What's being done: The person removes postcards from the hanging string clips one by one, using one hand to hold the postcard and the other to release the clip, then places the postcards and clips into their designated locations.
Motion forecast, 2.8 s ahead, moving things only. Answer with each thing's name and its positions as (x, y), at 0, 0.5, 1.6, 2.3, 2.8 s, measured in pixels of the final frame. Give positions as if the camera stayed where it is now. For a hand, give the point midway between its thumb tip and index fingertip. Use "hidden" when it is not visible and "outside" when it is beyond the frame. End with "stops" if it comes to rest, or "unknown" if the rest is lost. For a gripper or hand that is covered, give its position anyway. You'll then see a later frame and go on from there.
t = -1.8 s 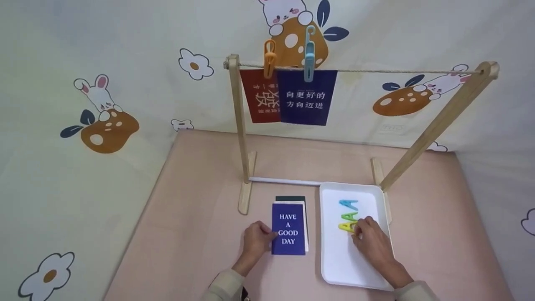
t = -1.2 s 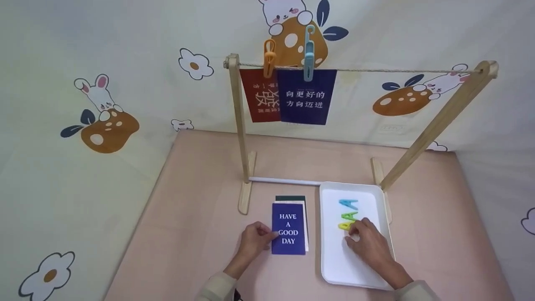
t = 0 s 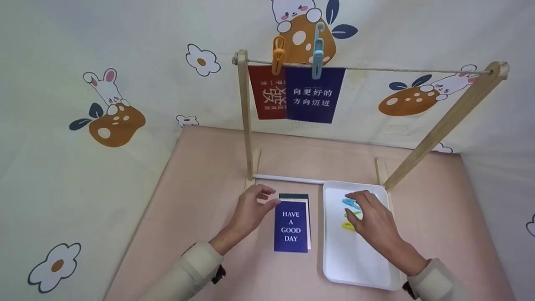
left hand: (273, 200) (272, 186) (286, 116) (290, 97) (294, 107)
right hand: (343, 207) (348, 187) (341, 105) (318, 50) (311, 39)

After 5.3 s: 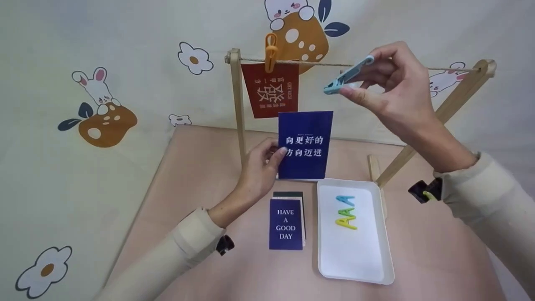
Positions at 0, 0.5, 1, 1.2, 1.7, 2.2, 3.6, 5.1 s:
blue postcard with Chinese text: (304, 145) (300, 162) (300, 177) (301, 177) (298, 191) (290, 207) (287, 223) (286, 224)
pale blue clothespin: (347, 78) (341, 116) (340, 148) (339, 158) (339, 177) (345, 201) (348, 232) (348, 233)
left hand: (283, 150) (280, 167) (283, 182) (283, 183) (281, 197) (274, 209) (269, 223) (267, 221)
right hand: (350, 78) (343, 116) (339, 152) (337, 162) (339, 179) (343, 206) (350, 236) (351, 240)

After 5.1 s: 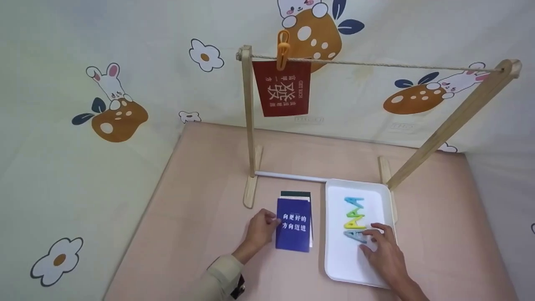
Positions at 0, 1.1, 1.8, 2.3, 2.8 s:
left hand: (273, 220) (269, 175) (270, 138) (271, 117) (272, 110)
right hand: (359, 242) (347, 207) (324, 151) (314, 109) (295, 63)

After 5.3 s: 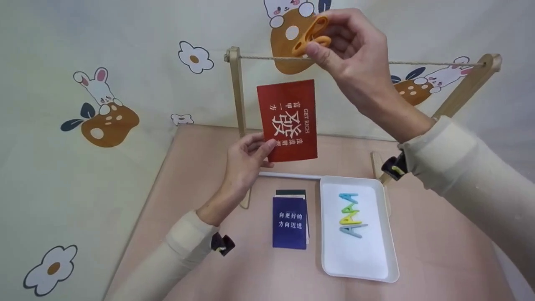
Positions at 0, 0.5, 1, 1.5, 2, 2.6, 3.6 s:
red postcard: (288, 121) (302, 150) (293, 172) (293, 194) (298, 215) (293, 225) (291, 225)
orange clothespin: (311, 38) (331, 85) (335, 131) (337, 178) (346, 211) (349, 234) (351, 241)
left hand: (272, 141) (283, 165) (277, 187) (279, 206) (283, 226) (278, 235) (273, 232)
right hand: (310, 37) (333, 87) (335, 133) (337, 181) (344, 213) (347, 237) (351, 245)

